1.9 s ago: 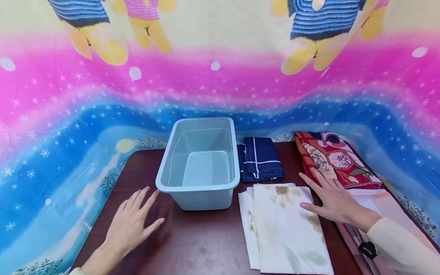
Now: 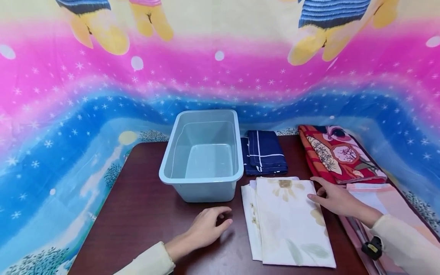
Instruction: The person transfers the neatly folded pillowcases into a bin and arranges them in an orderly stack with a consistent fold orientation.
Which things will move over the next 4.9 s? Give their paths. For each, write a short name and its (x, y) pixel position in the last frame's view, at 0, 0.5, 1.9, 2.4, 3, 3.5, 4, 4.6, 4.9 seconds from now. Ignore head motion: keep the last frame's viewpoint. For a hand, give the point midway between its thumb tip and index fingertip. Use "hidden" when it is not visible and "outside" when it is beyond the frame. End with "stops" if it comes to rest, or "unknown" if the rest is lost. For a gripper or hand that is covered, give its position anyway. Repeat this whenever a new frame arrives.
white floral folded pillowcase: (289, 221) (289, 221) (290, 221) (291, 221) (291, 221) (290, 220) (294, 218) (294, 206) (296, 199)
left hand: (233, 216) (244, 212) (254, 204) (264, 210) (269, 216) (268, 217) (273, 214) (272, 205) (273, 195)
right hand: (311, 188) (314, 191) (312, 207) (312, 204) (314, 204) (315, 203) (320, 200) (323, 185) (326, 176)

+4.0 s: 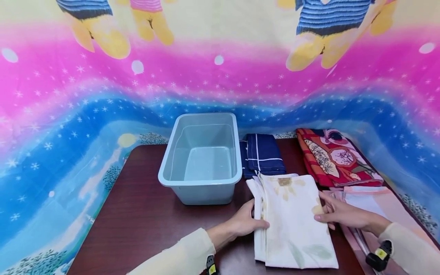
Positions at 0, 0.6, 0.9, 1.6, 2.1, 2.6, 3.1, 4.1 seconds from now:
white floral folded pillowcase: (292, 220) (293, 208) (294, 201) (277, 181) (260, 170) (238, 162) (220, 153) (202, 145)
left hand: (271, 217) (271, 207) (272, 197) (255, 173) (233, 164) (213, 156) (199, 144) (183, 139)
right hand: (318, 203) (320, 187) (324, 178) (309, 158) (289, 147) (270, 143) (253, 136) (229, 134)

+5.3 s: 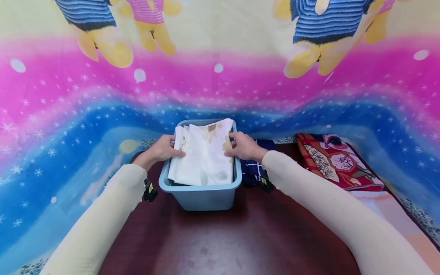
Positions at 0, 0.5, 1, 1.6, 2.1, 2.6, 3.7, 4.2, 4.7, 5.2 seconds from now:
white floral folded pillowcase: (201, 154) (202, 154) (203, 156) (203, 157) (202, 157) (204, 161) (206, 168) stops
left hand: (186, 149) (185, 150) (185, 151) (184, 153) (185, 153) (186, 155) (188, 151) (185, 150) (195, 153) (211, 165)
right hand: (228, 143) (227, 144) (227, 145) (226, 147) (226, 146) (225, 149) (223, 154) (229, 160) (234, 161) (249, 164)

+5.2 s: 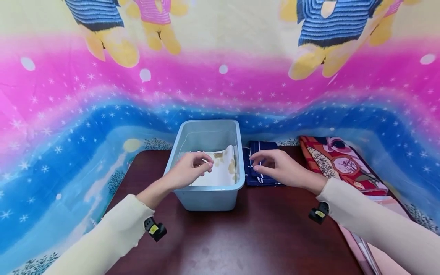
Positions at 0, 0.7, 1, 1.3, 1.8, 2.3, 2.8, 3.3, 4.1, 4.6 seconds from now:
navy folded pillowcase with white stripes: (263, 168) (263, 168) (263, 168) (263, 168) (263, 168) (263, 168) (263, 168) (263, 168) (270, 163) (271, 164)
left hand: (216, 165) (240, 178) (247, 185) (255, 196) (267, 207) (273, 204) (275, 193) (270, 185) (267, 179) (262, 177)
right hand: (253, 165) (268, 167) (272, 169) (276, 170) (282, 170) (287, 172) (287, 173) (287, 170) (285, 167) (282, 165)

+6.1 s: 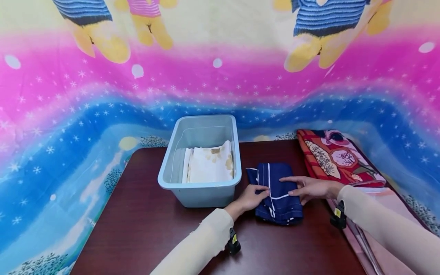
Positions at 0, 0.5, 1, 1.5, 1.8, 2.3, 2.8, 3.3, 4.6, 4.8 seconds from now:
navy folded pillowcase with white stripes: (276, 193) (275, 195) (276, 196) (277, 196) (276, 197) (276, 197) (282, 190) (283, 187) (290, 168) (289, 167)
left hand: (273, 192) (271, 199) (271, 201) (272, 203) (272, 203) (271, 205) (276, 197) (278, 193) (282, 174) (281, 171)
right hand: (288, 186) (287, 192) (287, 193) (287, 193) (287, 194) (287, 194) (293, 188) (296, 183) (305, 165) (305, 163)

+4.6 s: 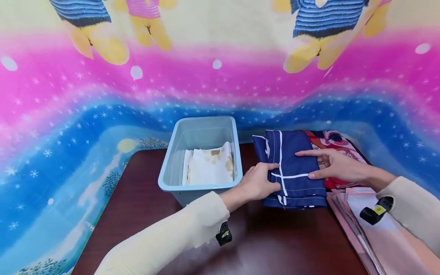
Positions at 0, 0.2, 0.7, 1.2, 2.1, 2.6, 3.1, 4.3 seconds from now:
navy folded pillowcase with white stripes: (291, 169) (290, 168) (281, 160) (265, 160) (238, 154) (223, 150) (213, 148) (208, 153)
left hand: (283, 175) (282, 172) (272, 164) (257, 164) (232, 159) (217, 154) (208, 153) (203, 162)
right hand: (305, 166) (305, 163) (295, 158) (280, 157) (255, 154) (241, 149) (229, 149) (221, 156)

